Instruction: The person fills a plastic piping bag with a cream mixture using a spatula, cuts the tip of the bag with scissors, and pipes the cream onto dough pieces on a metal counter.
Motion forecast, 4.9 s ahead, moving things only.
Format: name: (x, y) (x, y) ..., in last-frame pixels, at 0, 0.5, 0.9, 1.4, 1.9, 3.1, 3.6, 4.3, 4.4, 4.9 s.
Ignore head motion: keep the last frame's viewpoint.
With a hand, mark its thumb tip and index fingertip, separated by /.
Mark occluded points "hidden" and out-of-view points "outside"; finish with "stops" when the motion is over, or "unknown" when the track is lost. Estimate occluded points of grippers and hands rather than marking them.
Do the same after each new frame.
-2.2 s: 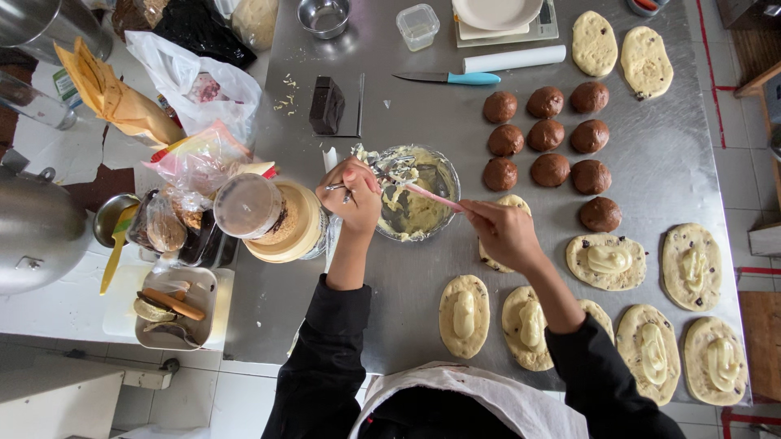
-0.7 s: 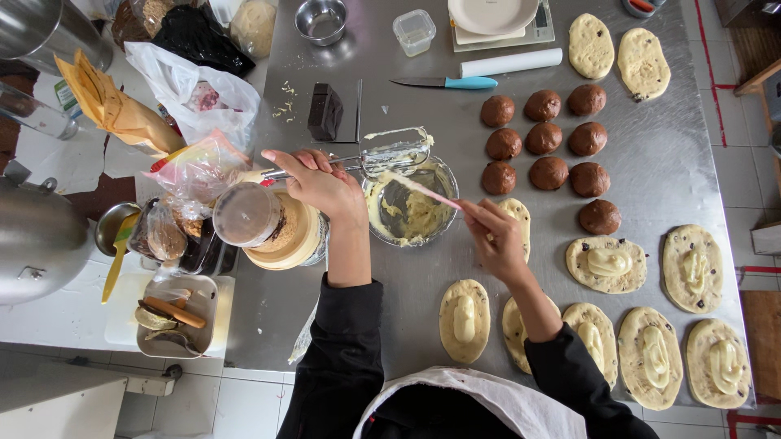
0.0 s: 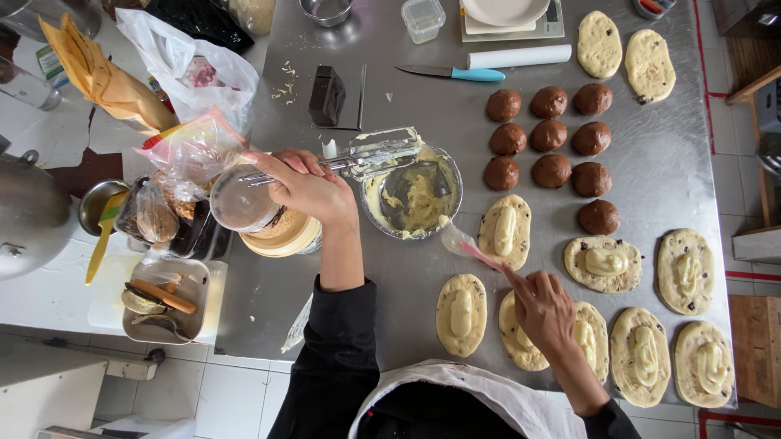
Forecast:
pair of metal mixer beaters: (349, 160) (367, 175) (364, 186) (380, 198) (396, 218) (382, 162) (363, 173) (412, 191) stops
pink-handled spatula: (484, 257) (504, 204) (479, 238) (473, 244) (457, 252) (445, 220) (473, 248) (492, 226) (488, 227) (475, 241)
left hand: (246, 157)/(294, 176) (265, 135)/(307, 169) (267, 148)/(310, 183) (357, 170)/(364, 203) (404, 192)/(392, 207) (407, 131)/(407, 136) (322, 138)/(349, 172) (409, 137)/(402, 176) (409, 136)/(402, 178) (417, 139)/(408, 179)
right hand: (519, 288)/(506, 268) (545, 242)/(537, 224) (519, 264)/(505, 257) (526, 272)/(515, 254) (507, 267)/(489, 253) (483, 254)/(464, 225) (504, 276)/(491, 252) (542, 244)/(535, 234) (537, 241)/(529, 233) (518, 249)/(506, 240)

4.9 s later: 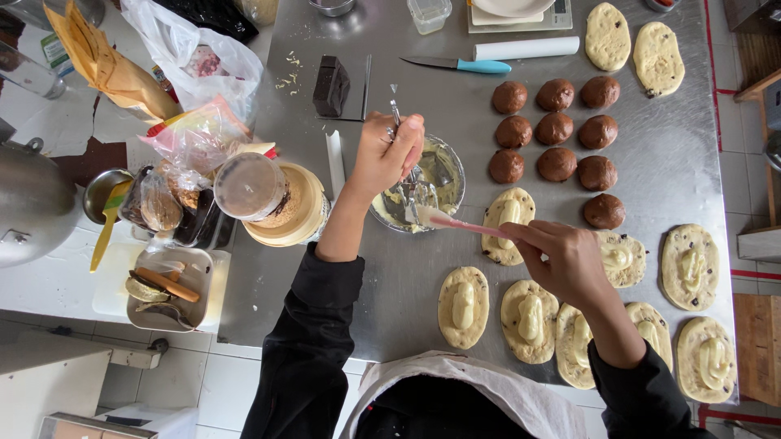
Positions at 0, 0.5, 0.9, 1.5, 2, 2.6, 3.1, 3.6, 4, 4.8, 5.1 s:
pair of metal mixer beaters: (409, 176) (363, 158) (365, 172) (403, 168) (361, 165) (369, 191) (388, 205) (399, 199) (385, 188) (364, 128) (403, 144)
pink-handled spatula: (471, 227) (471, 221) (507, 231) (453, 203) (478, 219) (503, 230) (488, 207) (471, 193) (477, 198) (486, 230) (460, 198)
left hand: (414, 118)/(404, 161) (323, 107)/(343, 150) (362, 130)/(361, 160) (405, 141)/(410, 148) (290, 152)/(323, 171) (279, 139)/(322, 181) (364, 151)/(363, 193) (375, 155)/(374, 194) (345, 167)/(354, 197) (283, 86)/(331, 125) (338, 91)/(373, 134)
right hand: (515, 236)/(502, 227) (512, 249)/(505, 234) (543, 264)/(535, 252) (487, 247)/(476, 219) (520, 253)/(504, 231) (552, 257)/(544, 245) (547, 219)/(525, 206) (526, 226)/(509, 207) (513, 216)/(501, 204) (525, 263)/(515, 245) (505, 228)/(491, 208)

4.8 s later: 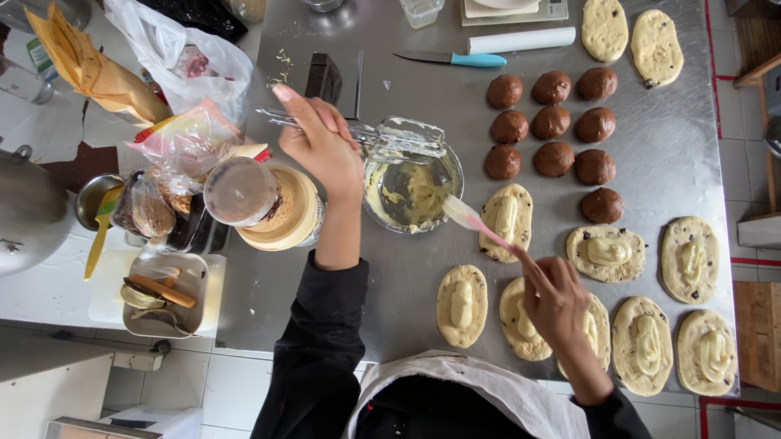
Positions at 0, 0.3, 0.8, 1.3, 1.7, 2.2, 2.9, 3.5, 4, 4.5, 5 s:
pair of metal mixer beaters: (364, 134) (404, 150) (416, 168) (415, 171) (404, 152) (409, 120) (389, 114) (390, 124) (373, 217) (374, 220) (381, 220)
pink-handled spatula: (489, 233) (463, 202) (474, 207) (474, 203) (474, 214) (452, 193) (444, 193) (460, 193) (474, 195) (484, 186) (469, 211)
left hand: (280, 94)/(330, 132) (336, 98)/(373, 139) (378, 102)/(390, 155) (380, 105)/(392, 153) (357, 94)/(382, 137) (375, 83)/(396, 125) (341, 90)/(375, 123) (316, 94)/(348, 128) (328, 121)/(328, 173) (345, 140)/(332, 183) (354, 147)/(336, 188)
right hand: (529, 266)/(519, 248) (509, 231)/(495, 212) (507, 221)/(492, 203) (504, 211)/(490, 197) (517, 230)/(502, 215) (489, 225)/(480, 205) (482, 230)/(471, 206) (485, 222)/(477, 205) (533, 195)/(517, 183) (548, 176)/(528, 168) (510, 203)/(500, 207)

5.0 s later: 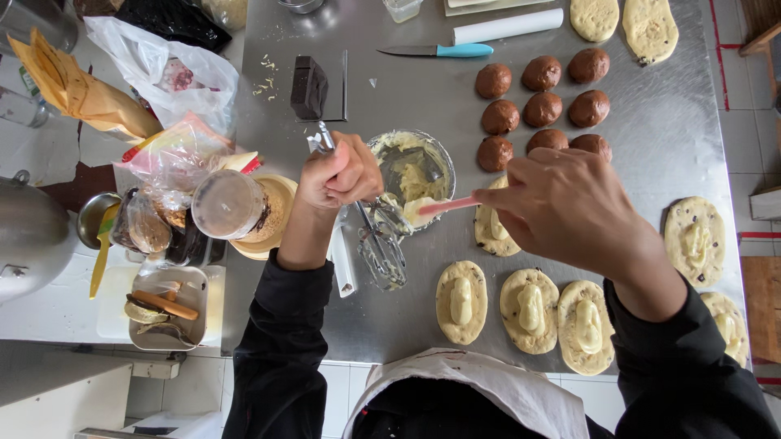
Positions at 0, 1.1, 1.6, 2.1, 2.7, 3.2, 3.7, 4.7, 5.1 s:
pair of metal mixer beaters: (367, 217) (343, 229) (355, 217) (377, 208) (399, 231) (373, 218) (365, 178) (389, 173) (390, 180)
pink-handled spatula: (458, 204) (476, 209) (486, 261) (499, 227) (467, 246) (488, 220) (505, 278) (449, 206) (455, 202)
metal mixing bowl with cream: (404, 180) (404, 180) (420, 204) (431, 203) (431, 203) (431, 203) (422, 208) stops
left hand: (334, 145)/(321, 186) (263, 146)/(287, 197) (289, 120)/(301, 179) (348, 103)/(340, 164) (409, 149)/(375, 186) (334, 148)/(329, 194) (289, 132)/(319, 176) (313, 171)/(350, 195) (309, 178)/(347, 197)
right hand: (499, 194)/(489, 198) (516, 212)/(503, 209) (527, 288)/(512, 271) (556, 240)/(544, 236) (525, 251)/(498, 237) (533, 240)/(517, 224) (548, 307)/(535, 293) (497, 236)/(471, 209) (497, 222)/(472, 205)

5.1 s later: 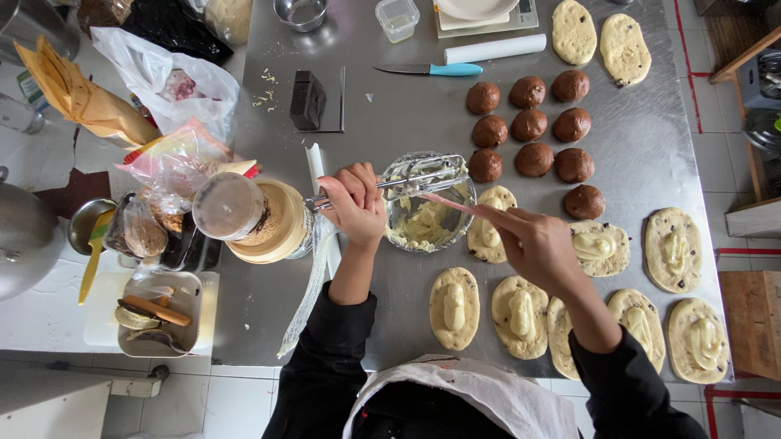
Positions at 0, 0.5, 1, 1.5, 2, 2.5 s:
pair of metal mixer beaters: (395, 184) (368, 172) (371, 160) (348, 169) (370, 304) (281, 304)
pink-handled spatula: (456, 205) (462, 216) (442, 211) (498, 266) (516, 248) (502, 243)
left hand: (321, 183)/(354, 202) (274, 171)/(316, 190) (278, 171)/(318, 188) (255, 185)/(292, 199) (352, 339)/(359, 331) (339, 319)/(314, 319)
right hand: (497, 222)/(473, 206) (510, 240)/(491, 225) (495, 238)/(479, 221) (542, 297)/(525, 284) (557, 281)/(548, 269) (537, 281)/(523, 261)

